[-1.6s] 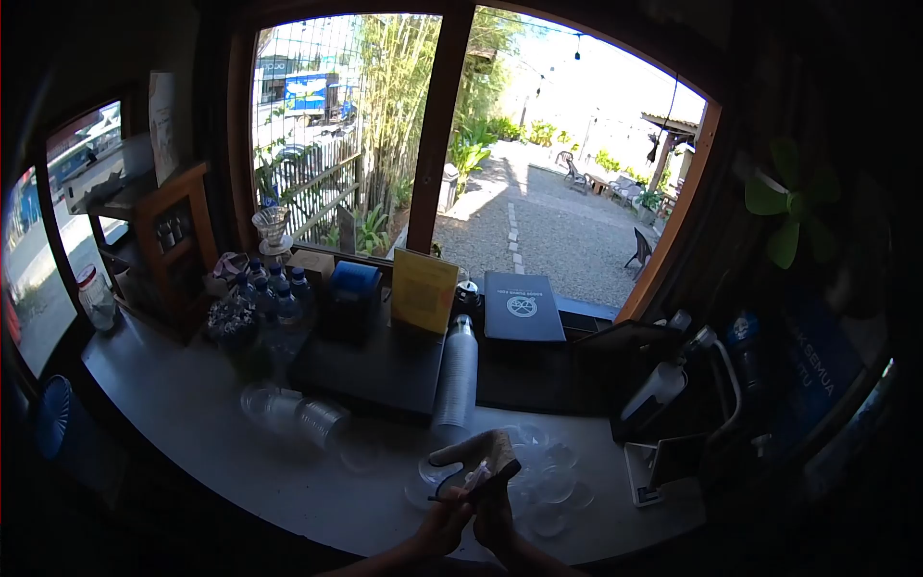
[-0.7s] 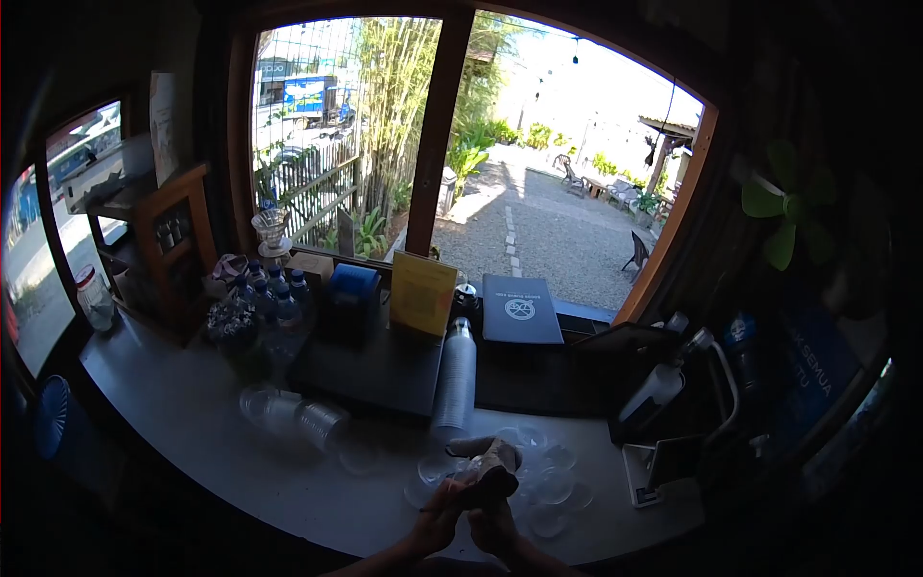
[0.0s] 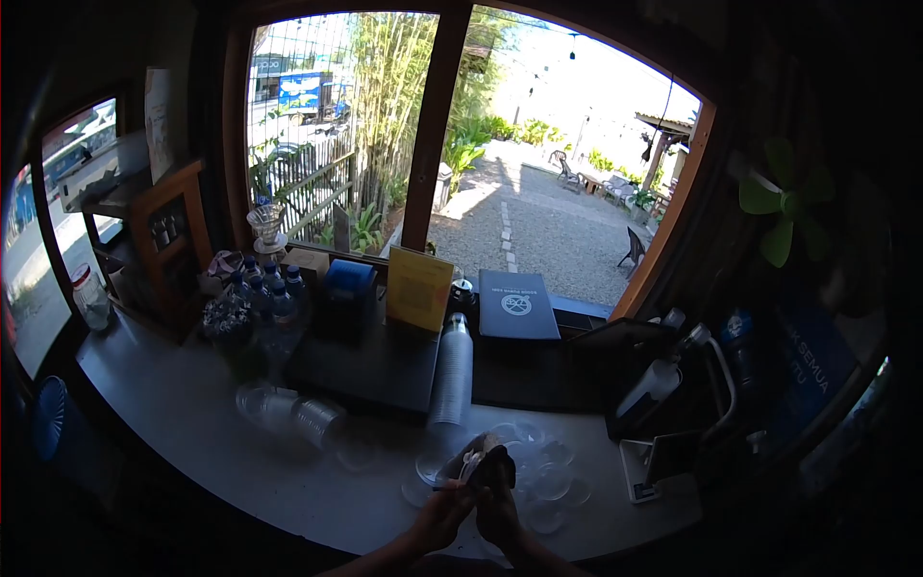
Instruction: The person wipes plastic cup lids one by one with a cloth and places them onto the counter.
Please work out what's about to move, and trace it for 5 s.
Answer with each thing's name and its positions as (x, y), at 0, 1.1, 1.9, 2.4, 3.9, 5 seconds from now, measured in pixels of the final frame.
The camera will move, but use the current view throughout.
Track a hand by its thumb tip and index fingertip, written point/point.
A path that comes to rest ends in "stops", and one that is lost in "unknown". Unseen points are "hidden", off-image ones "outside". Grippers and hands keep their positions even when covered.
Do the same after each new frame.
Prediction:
grey-brown cloth with dark trim: (487, 464) (482, 505) (558, 451) (530, 456) (468, 502) (443, 482)
left hand: (470, 500)/(475, 494) (451, 472)/(456, 482) (456, 468)/(458, 466) (475, 494)/(479, 473) (441, 502)/(438, 487) (434, 467)/(440, 441)
right hand: (479, 491)/(489, 458) (506, 465)/(506, 463) (601, 445)/(580, 431) (584, 452)/(546, 435) (491, 502)/(488, 476) (466, 510)/(467, 479)

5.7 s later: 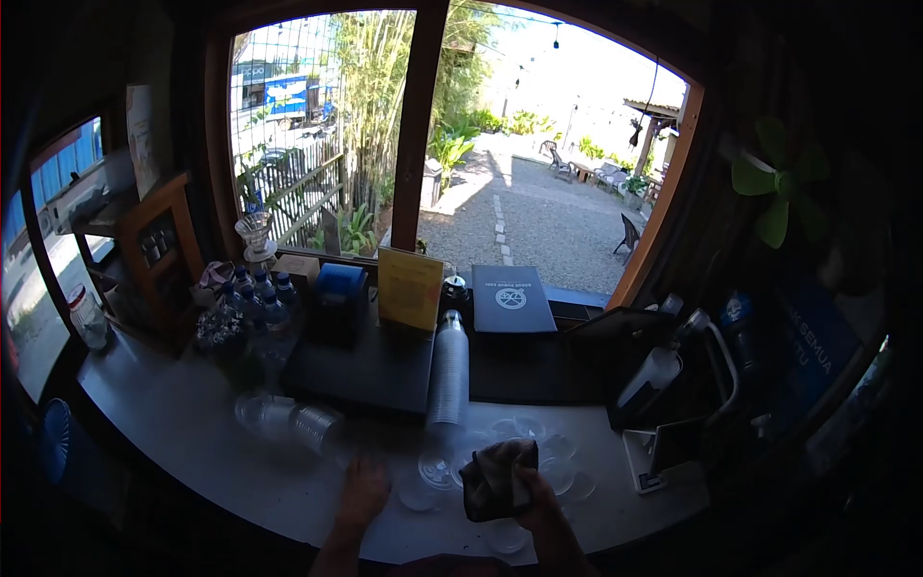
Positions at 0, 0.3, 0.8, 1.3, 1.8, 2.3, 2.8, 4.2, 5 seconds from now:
grey-brown cloth with dark trim: (498, 479) (506, 469) (460, 478) (467, 490) (468, 502) (463, 515) (457, 519) (429, 514) (485, 509)
clear plastic cup lid: (361, 454) (361, 454) (433, 465) (450, 464) (444, 483) (441, 492) (437, 491) (407, 500) (444, 479)
left hand: (385, 479)/(379, 461) (373, 469)/(373, 451) (450, 489)/(444, 475) (444, 488)/(445, 486) (421, 462)/(429, 456) (421, 467)/(444, 466) (421, 468)/(438, 469) (394, 477)/(408, 477) (434, 470)/(438, 468)
right hand: (521, 467)/(499, 459) (534, 459)/(511, 446) (443, 496)/(459, 457) (453, 498)/(465, 466) (478, 496)/(459, 487) (463, 508)/(450, 504) (453, 511)/(444, 511) (428, 515)/(417, 509) (489, 499)/(477, 500)

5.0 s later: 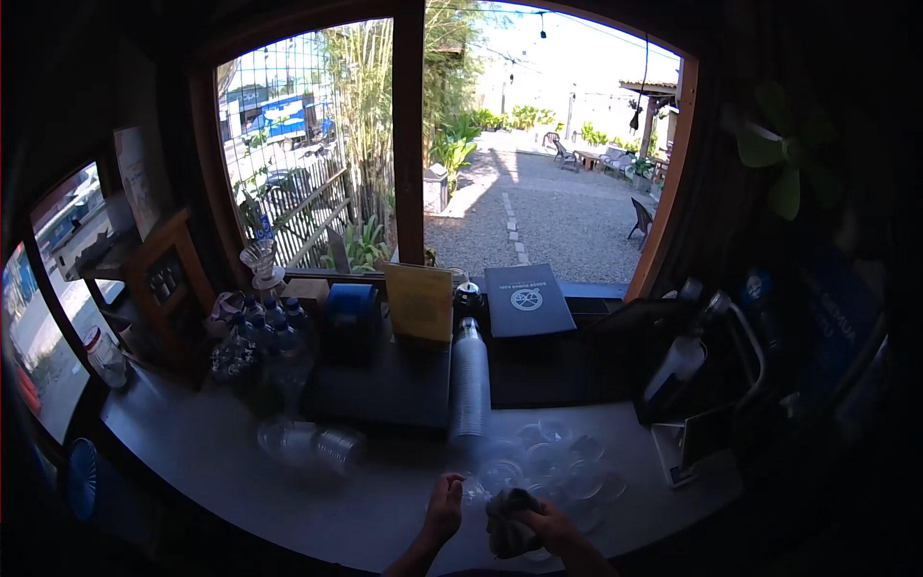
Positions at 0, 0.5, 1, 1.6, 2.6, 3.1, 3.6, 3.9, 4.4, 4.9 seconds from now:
grey-brown cloth with dark trim: (512, 521) (560, 486) (532, 490) (538, 491) (538, 500) (520, 480) (487, 498) (491, 494) (477, 526) (470, 527)
clear plastic cup lid: (470, 492) (450, 492) (449, 492) (452, 484) hidden hidden hidden hidden hidden hidden
clear plastic cup lid: hidden hidden hidden hidden (340, 445) (408, 457) (471, 473) (473, 488) (458, 491) (460, 496)
left hand: (459, 484)/(463, 482) (438, 482)/(437, 479) (435, 487)/(435, 493) (385, 476)/(377, 463) (336, 459)/(335, 460) (399, 472)/(391, 474) (465, 488)/(465, 461) (465, 501)/(466, 477) (441, 512)/(453, 475) (434, 503)/(463, 479)
right hand: (515, 511)/(503, 512) (573, 472)/(564, 467) (552, 477)/(536, 473) (558, 476)/(541, 471) (555, 485)/(536, 481) (546, 484)/(535, 465) (489, 515)/(475, 496) (488, 514)/(481, 492) (476, 532)/(461, 516) (469, 555)/(461, 532)

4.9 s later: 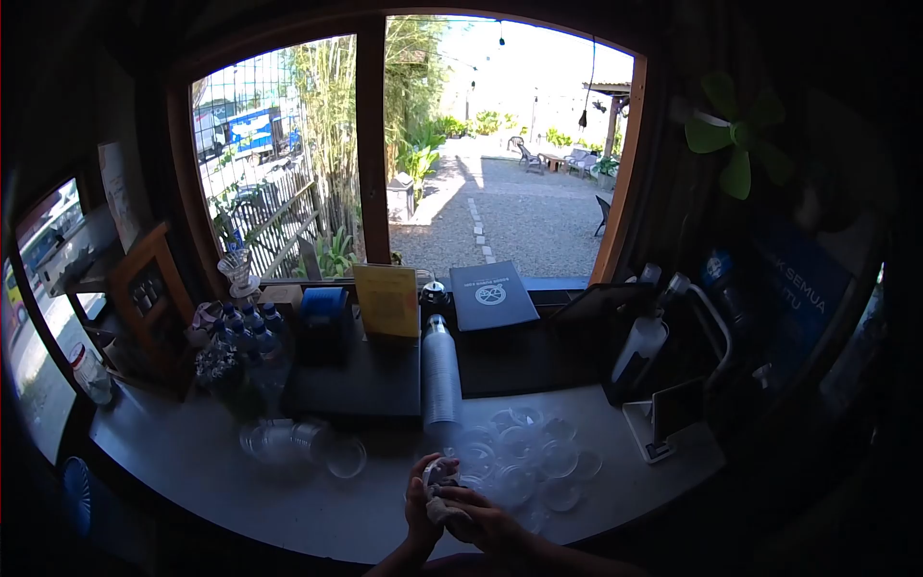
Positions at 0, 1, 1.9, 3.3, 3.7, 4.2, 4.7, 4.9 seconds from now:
grey-brown cloth with dark trim: (447, 501) (486, 537) (502, 553) (515, 505) (469, 509) (428, 518) (500, 517) (549, 493)
clear plastic cup lid: (437, 476) (449, 509) (481, 542) (388, 444) stops
clear plastic cup lid: (343, 456) (343, 456) (343, 456) (349, 461) (345, 468) (423, 500) (482, 470) (480, 454)
left hand: (410, 479)/(437, 457) (432, 508)/(447, 493) (522, 546)/(520, 536) (357, 488)/(354, 479) (337, 491)/(333, 489) (417, 526)/(427, 523) (473, 477)/(479, 478) (504, 470)/(490, 454)
right hand: (449, 528)/(438, 505) (498, 540)/(486, 535) (516, 555)/(500, 542) (534, 494)/(527, 484) (491, 509)/(486, 492) (430, 538)/(426, 515) (509, 524)/(502, 507) (563, 491)/(554, 483)

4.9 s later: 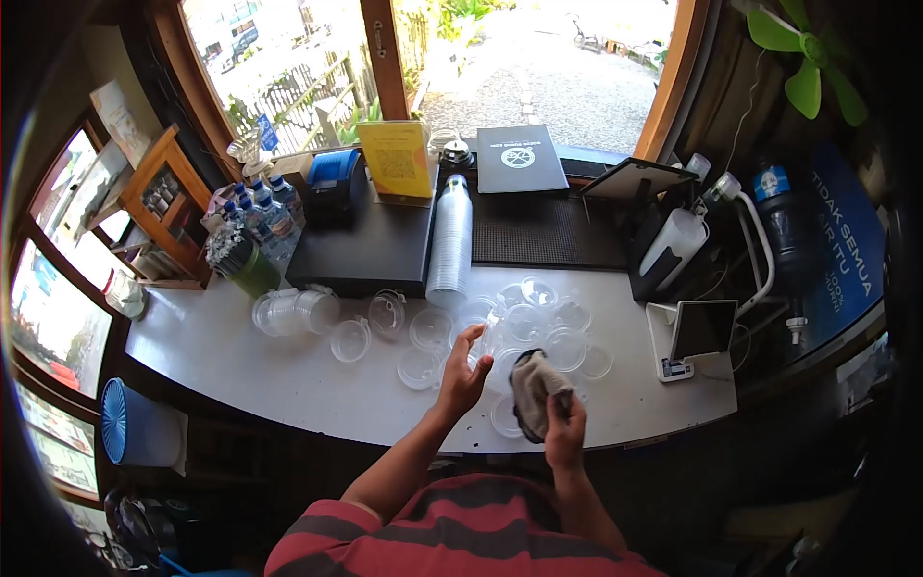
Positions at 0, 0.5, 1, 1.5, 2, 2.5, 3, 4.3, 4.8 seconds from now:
grey-brown cloth with dark trim: (537, 392) (588, 372) (544, 368) (533, 388) (519, 410) (541, 401) (605, 376) (576, 369) (603, 367)
clear plastic cup lid: (388, 312) (388, 312) (388, 312) (388, 312) (363, 310) (404, 321) (391, 325) (492, 334) hidden
clear plastic cup lid: (350, 340) (339, 345) (340, 320) (377, 319) (393, 324) (393, 324) hidden hidden hidden
left hand: (492, 356)/(483, 334) (350, 372)/(347, 358) (358, 337)/(350, 337) (380, 332)/(377, 335) (360, 317)/(359, 323) (409, 332)/(406, 337) (400, 334)/(398, 340) (516, 349)/(499, 342) (345, 383)/(330, 359)
right hand: (552, 394)/(545, 382) (606, 372)/(600, 359) (562, 363)/(554, 353) (552, 385)/(547, 371) (536, 413)/(535, 398) (560, 403)/(557, 389) (634, 380)/(624, 359) (594, 366)/(587, 347) (632, 362)/(624, 349)

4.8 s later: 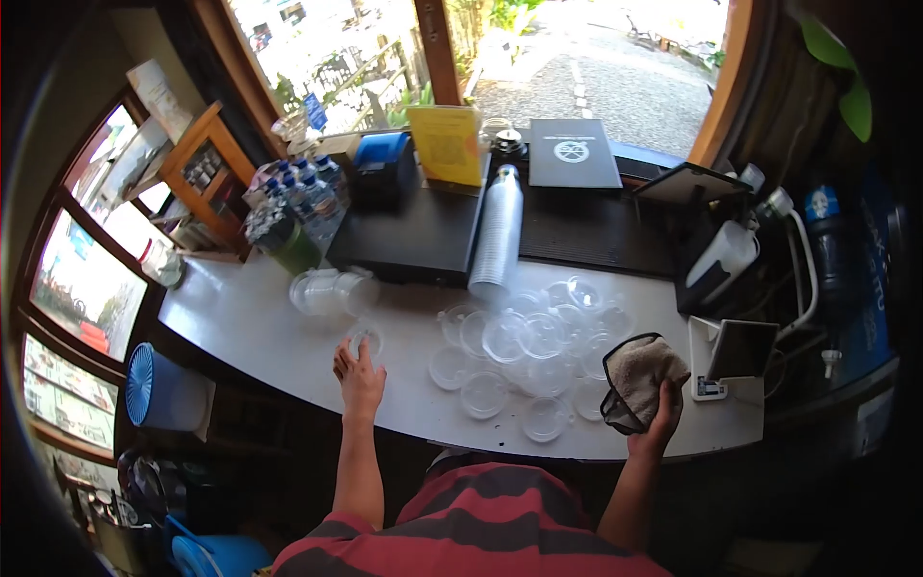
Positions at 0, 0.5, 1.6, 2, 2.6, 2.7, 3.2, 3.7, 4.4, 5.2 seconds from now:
grey-brown cloth with dark trim: (640, 381) (535, 376) (544, 378) (639, 381) (558, 386) (551, 392) (507, 400) (508, 379) (509, 374) (585, 390)
clear plastic cup lid: (363, 340) (362, 337) (458, 324) (450, 330) hidden hidden hidden hidden hidden hidden
clear plastic cup lid: hidden hidden hidden hidden (367, 316) (368, 310) (358, 314) (336, 311) (491, 357) (555, 406)
left hand: (377, 368)/(365, 344) (354, 345)/(352, 343) (439, 344)/(442, 342) (448, 322)/(445, 314) (355, 298)/(346, 290) (378, 321)/(369, 310) (365, 338)/(366, 329) (350, 332)/(343, 329) (478, 385)/(497, 373) (529, 414)/(544, 406)
right hand: (671, 379)/(663, 365) (558, 376)/(560, 358) (572, 377)/(566, 364) (680, 388)/(665, 365) (607, 389)/(588, 358) (598, 396)/(580, 365) (548, 401)/(536, 372) (547, 380)/(534, 354) (499, 395)/(503, 364) (587, 400)/(585, 374)

